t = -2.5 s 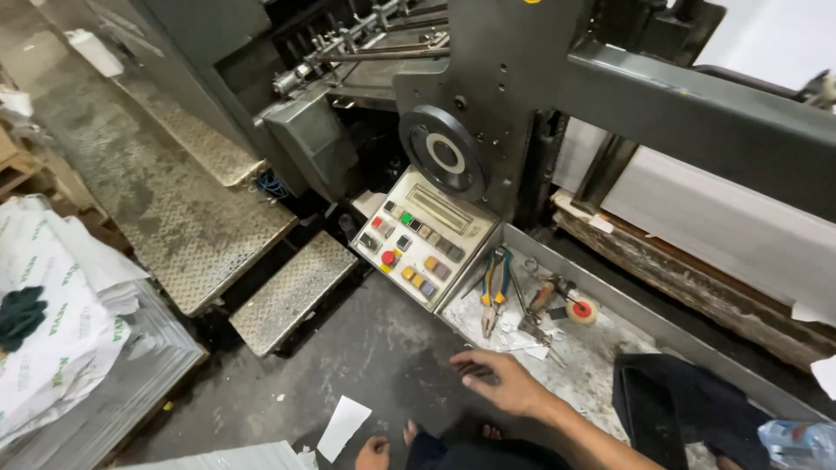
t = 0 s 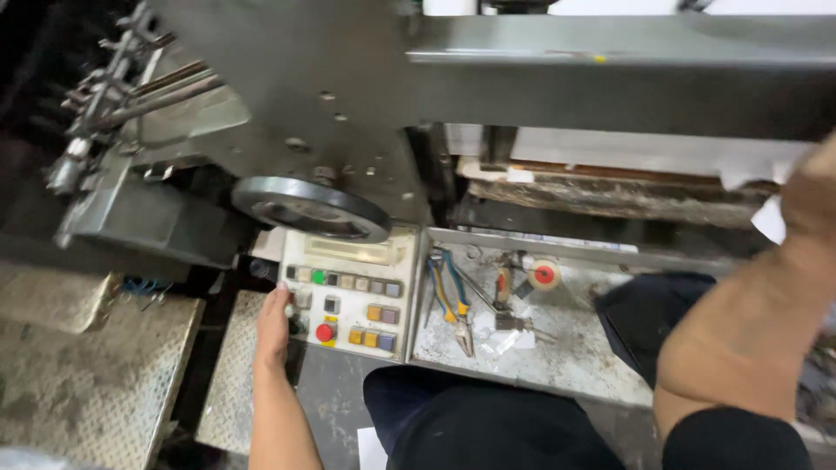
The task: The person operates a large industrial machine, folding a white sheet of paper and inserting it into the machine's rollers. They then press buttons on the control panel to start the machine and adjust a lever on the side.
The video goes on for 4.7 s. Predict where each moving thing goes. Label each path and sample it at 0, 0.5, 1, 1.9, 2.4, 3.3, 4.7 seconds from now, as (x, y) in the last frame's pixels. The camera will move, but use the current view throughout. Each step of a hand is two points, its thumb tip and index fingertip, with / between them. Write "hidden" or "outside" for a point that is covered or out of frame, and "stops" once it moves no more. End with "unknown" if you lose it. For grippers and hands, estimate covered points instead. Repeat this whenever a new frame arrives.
small folded paper wedge: (520, 175) hidden hidden (525, 187) (518, 199) (486, 184) (496, 219)
left hand: (282, 288)/(290, 288) (312, 298)/(308, 303) (314, 297)/(309, 301) (299, 298)/(287, 301) (294, 299)/(284, 302) (285, 291)/(281, 296) (273, 307)/(286, 299)

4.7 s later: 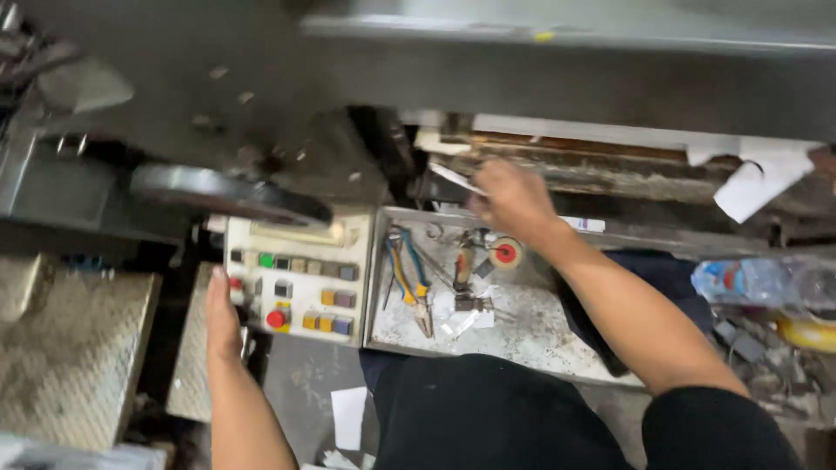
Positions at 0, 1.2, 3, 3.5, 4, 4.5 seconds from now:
small folded paper wedge: (456, 179) (395, 464) hidden hidden (471, 384) (290, 431)
white paper sheet: (347, 416) (347, 416) (347, 416) (318, 357) (326, 403) outside
left hand: (217, 273)/(234, 265) outside (356, 420)/(356, 424) (339, 372)/(341, 380) (343, 404)/(341, 399) outside
right hand: (477, 197)/(481, 188) (410, 441)/(405, 436) unknown

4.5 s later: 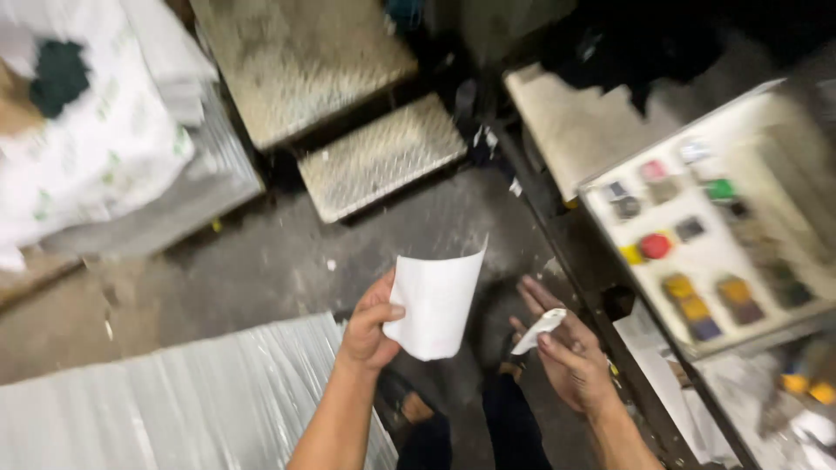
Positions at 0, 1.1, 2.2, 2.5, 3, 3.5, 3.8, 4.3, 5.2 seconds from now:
small folded paper wedge: (538, 330) outside outside outside outside outside outside outside outside
white paper sheet: (435, 303) outside outside outside outside outside outside outside outside
left hand: (403, 317)/(427, 269) outside outside outside outside outside outside outside outside
right hand: (543, 337)/(535, 298) outside outside outside outside outside outside outside outside

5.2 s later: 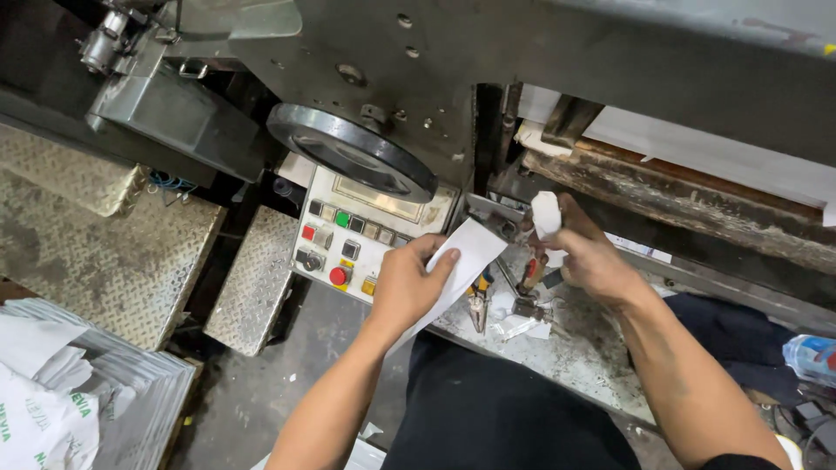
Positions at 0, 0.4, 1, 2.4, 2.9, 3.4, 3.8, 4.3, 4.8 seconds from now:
small folded paper wedge: (546, 214) (498, 224) (501, 241) hidden hidden hidden hidden hidden hidden
white paper sheet: (457, 265) (474, 264) (474, 286) (475, 300) (483, 284) (483, 280) (480, 286) (480, 286) (486, 288)
left hand: (458, 254)/(452, 246) (474, 249)/(473, 234) (477, 255)/(480, 246) (468, 269)/(479, 260) (475, 284)/(476, 241) (491, 279)/(480, 266) (499, 278)/(483, 269) (482, 269)/(478, 256) (488, 282)/(485, 270)
right hand: (539, 243)/(555, 198) (519, 249)/(515, 221) (505, 258)/(504, 228) (505, 283)/(502, 265) (502, 279)/(501, 256) (506, 268)/(510, 249) (508, 267)/(504, 245) (502, 279)/(496, 257) (507, 285)/(485, 247)

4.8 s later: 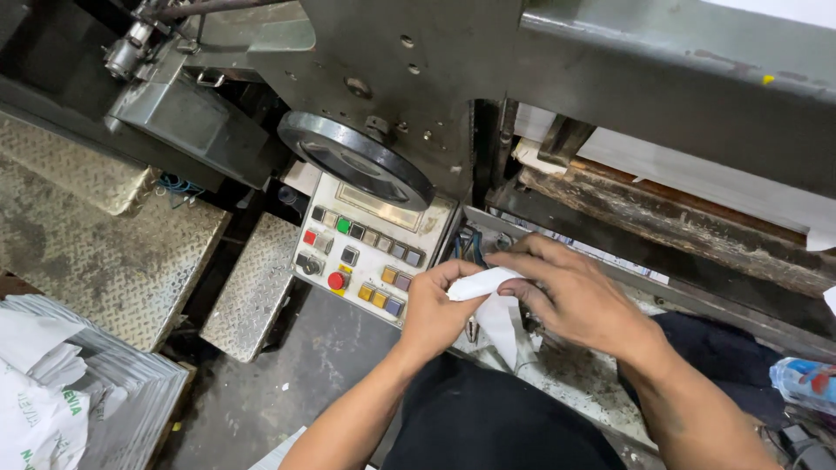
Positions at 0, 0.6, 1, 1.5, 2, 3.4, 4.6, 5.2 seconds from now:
left hand: (490, 290)/(488, 278) (488, 295)/(493, 285) (488, 297)/(485, 288) (502, 302)/(496, 289) (488, 287)/(492, 282) stops
right hand: (509, 293)/(490, 255) (512, 285)/(507, 265) (516, 275)/(510, 269) (515, 289)/(518, 269) (508, 286)/(507, 265) (504, 299)/(495, 259) (512, 306)/(499, 273) (508, 299)/(500, 268)

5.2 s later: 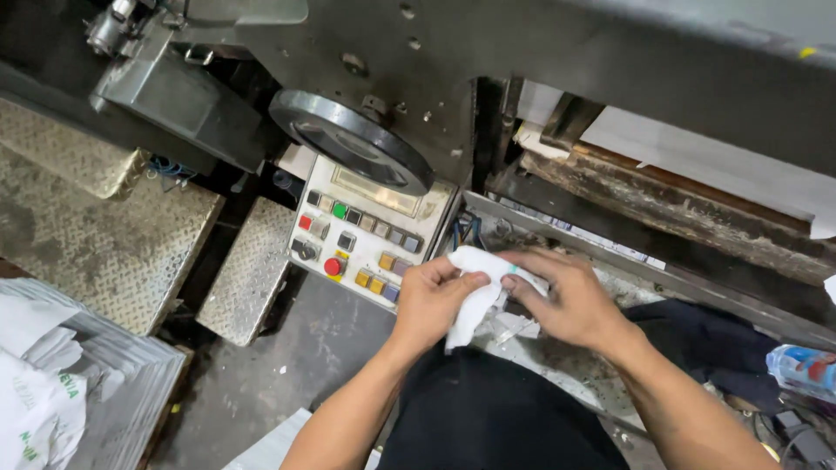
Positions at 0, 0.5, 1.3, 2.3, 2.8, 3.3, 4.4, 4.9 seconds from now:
white paper sheet: (482, 281) (484, 267) (494, 262) (494, 259) (500, 265) (508, 259) (560, 207) (567, 185)
left hand: (482, 276)/(484, 271) (488, 263)/(493, 265) (492, 270)/(492, 258) (491, 259)/(494, 258) (501, 262)/(506, 258) (497, 264)/(498, 261) (549, 209)/(550, 213) (561, 186)/(561, 189)
right hand: (507, 283)/(499, 251) (501, 271)/(504, 254) (512, 268)/(511, 260) (514, 286)/(517, 247) (522, 274)/(519, 249) (514, 279)/(521, 250) (567, 214)/(573, 200) (577, 187)/(584, 172)

